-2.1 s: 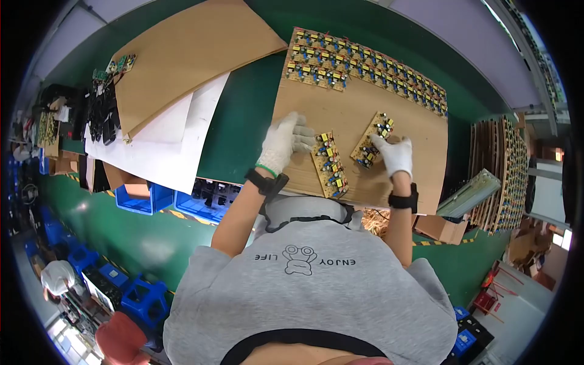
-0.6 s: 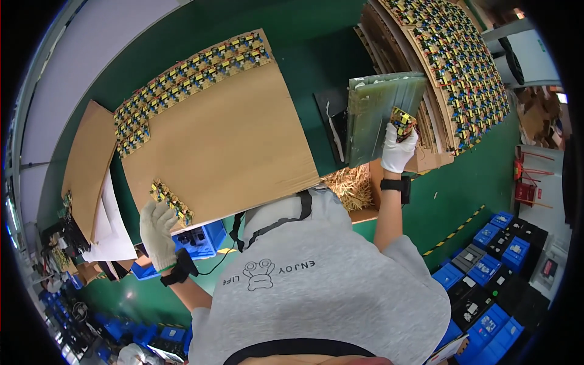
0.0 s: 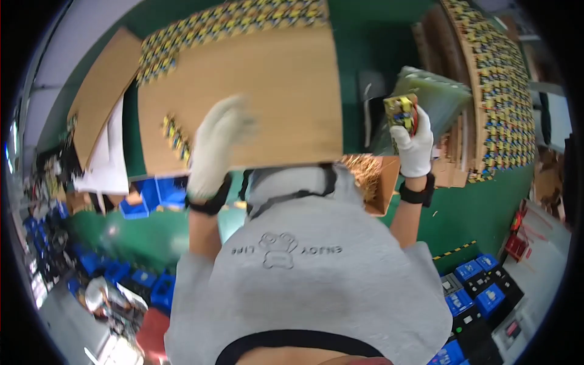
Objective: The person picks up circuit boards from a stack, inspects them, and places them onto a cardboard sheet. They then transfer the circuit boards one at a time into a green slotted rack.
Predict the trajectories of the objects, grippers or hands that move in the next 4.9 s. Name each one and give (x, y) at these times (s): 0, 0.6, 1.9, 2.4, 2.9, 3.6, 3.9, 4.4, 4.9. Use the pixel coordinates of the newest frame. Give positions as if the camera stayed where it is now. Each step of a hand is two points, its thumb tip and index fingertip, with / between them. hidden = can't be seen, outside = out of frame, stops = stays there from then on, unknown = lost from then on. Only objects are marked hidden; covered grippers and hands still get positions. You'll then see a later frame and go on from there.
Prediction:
yellow circuit board strip: (401, 115) (270, 123) (159, 122) (167, 124) (166, 124) (169, 116) (171, 110) (174, 106) (178, 107)
small yellow circuit board: hidden hidden (253, 72) (212, 63) (208, 54) (191, 58) stops
small yellow circuit board: hidden hidden hidden hidden hidden hidden (182, 104) (230, 71) (217, 51)
left hand: (232, 112)/(242, 101) (238, 119)/(245, 112) (166, 126)/(159, 115) (173, 128)/(167, 116) (172, 127)/(166, 116) (173, 122)/(144, 94) (180, 119)/(162, 100) (182, 111)/(171, 101) (186, 113)/(174, 102)
right hand: (390, 122)/(409, 103) (311, 89)/(305, 99) (246, 89)/(248, 62) (203, 75)/(210, 51) (202, 68)/(203, 47) (160, 93)/(173, 101) (178, 77)/(175, 95) (224, 79)/(234, 45) (214, 62)/(220, 41)

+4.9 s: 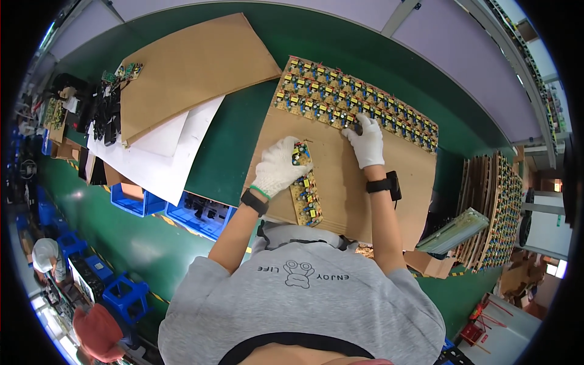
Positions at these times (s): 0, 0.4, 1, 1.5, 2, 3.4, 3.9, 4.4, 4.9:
yellow circuit board strip: (300, 153) (324, 158) (311, 159) (289, 158) (290, 159) (378, 147) (380, 131) (370, 131) (370, 131)
yellow circuit board strip: (307, 194) (307, 194) (307, 194) (307, 194) (307, 194) (311, 199) (318, 205) (353, 208) (457, 244)
small yellow circuit board: hidden hidden hidden (364, 139) (365, 130) (360, 127) stops
left hand: (308, 166)/(295, 145) (307, 166)/(312, 126) (321, 170)/(304, 124) (308, 169)/(277, 132) (305, 168)/(277, 133) (316, 182)/(291, 162) (328, 174)/(313, 172) (345, 172)/(337, 163) (347, 209)/(338, 190)
right hand: (345, 131)/(359, 116) (335, 138)/(324, 151) (355, 134)/(361, 136) (357, 146)/(370, 131) (359, 139)/(370, 122) (370, 154)/(384, 138) (370, 137)/(383, 118) (328, 194)/(338, 186) (451, 239)/(451, 246)

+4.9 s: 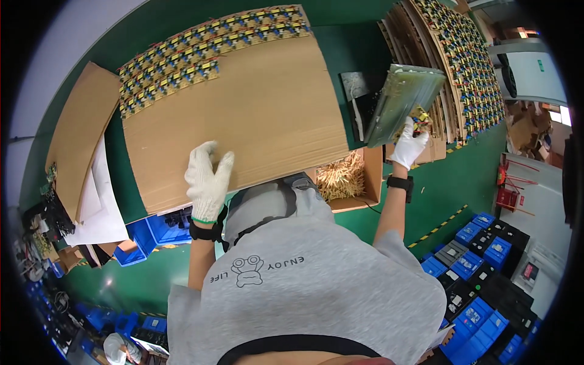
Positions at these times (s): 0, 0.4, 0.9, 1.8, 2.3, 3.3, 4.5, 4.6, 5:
yellow circuit board strip: (419, 121) (417, 114) (414, 112) (342, 137) (263, 168) (187, 169) (204, 159) stops
small yellow circuit board: hidden hidden hidden hidden hidden (239, 93) (242, 64) (242, 63) (236, 63)
left hand: (231, 158)/(214, 145) (264, 184)/(253, 148) (259, 178)/(249, 145) (299, 150)/(299, 131) (261, 171)/(239, 151) (213, 163)/(195, 154) (221, 165)/(201, 152) (222, 165)/(201, 151) (222, 162)/(192, 138)
right hand: (409, 118)/(415, 126) (408, 111)/(415, 119) (411, 108)/(410, 112) (299, 183)/(282, 142) (262, 109)/(271, 123) (240, 85)/(246, 70) (239, 73)/(241, 51) (236, 72)/(240, 48) (227, 69)/(241, 54)

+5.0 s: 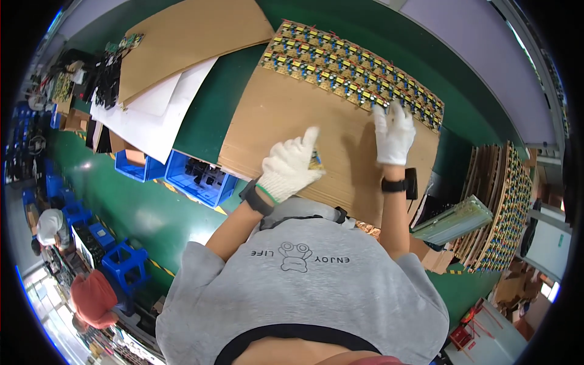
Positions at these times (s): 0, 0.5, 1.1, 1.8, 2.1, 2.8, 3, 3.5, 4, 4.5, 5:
yellow circuit board strip: (315, 160) (344, 145) (354, 154) (342, 160) (342, 160) (346, 151) (355, 158) (350, 156) (345, 154) (344, 154) (355, 154)
small yellow circuit board: hidden hidden hidden (395, 141) (399, 117) (393, 113) stops
small yellow circuit board: hidden hidden hidden hidden hidden hidden hidden (395, 151) (406, 139) (407, 121) (404, 120)
left hand: (319, 173)/(311, 134) (333, 164)/(333, 112) (345, 163)/(350, 139) (339, 169)/(341, 151) (339, 169)/(341, 151) (338, 163)/(341, 125) (340, 156)/(354, 118) (347, 178)/(369, 135) (338, 171)/(344, 143) (338, 170)/(343, 142) (335, 177)/(336, 125)
right hand: (377, 108)/(393, 106) (366, 127)/(357, 123) (375, 136)/(362, 135) (386, 152)/(400, 134) (390, 124)/(404, 112) (390, 118)/(401, 114) (368, 127)/(355, 138) (401, 131)/(403, 134) (398, 146)/(413, 132) (396, 126)/(414, 113) (347, 166)/(362, 149)

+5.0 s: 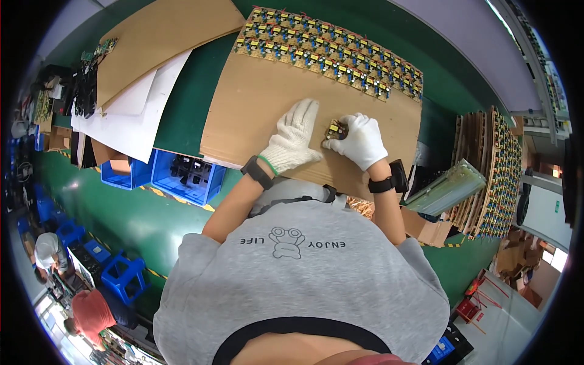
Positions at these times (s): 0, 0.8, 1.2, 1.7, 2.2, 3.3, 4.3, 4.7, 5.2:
yellow circuit board strip: (337, 130) (399, 113) (399, 101) (398, 99) hidden (396, 99) stops
yellow circuit board strip: hidden hidden hidden hidden hidden hidden (486, 206) (484, 205) (456, 203)
right hand: (330, 142)/(343, 124) (389, 118)/(396, 108) (389, 102)/(401, 97) (388, 102)/(400, 92) (365, 110)/(380, 100) (402, 175)/(413, 198) (475, 209)/(484, 218) (472, 209)/(479, 223) (449, 202)/(455, 211)

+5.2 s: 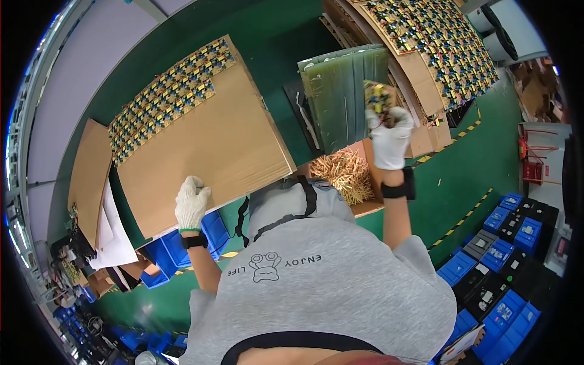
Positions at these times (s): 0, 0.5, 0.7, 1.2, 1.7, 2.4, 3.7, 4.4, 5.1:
yellow circuit board strip: (380, 102) (370, 101) (371, 96) (376, 111) (349, 125) (371, 118) (352, 120) (267, 142) (223, 150)
left hand: (206, 190)/(199, 187) (209, 191)/(201, 187) (207, 189)/(200, 186) (212, 185)/(203, 177) (328, 150)/(325, 139) (298, 139)/(270, 96) (303, 151)/(282, 117) (244, 157)/(241, 129) (226, 165)/(216, 142)
right hand: (367, 110)/(389, 110) (353, 99)/(373, 97) (358, 95)/(370, 97) (379, 99)/(381, 105) (360, 124)/(374, 112) (366, 117)/(371, 117) (373, 105)/(356, 99) (290, 93)/(274, 123) (239, 86)/(245, 94)

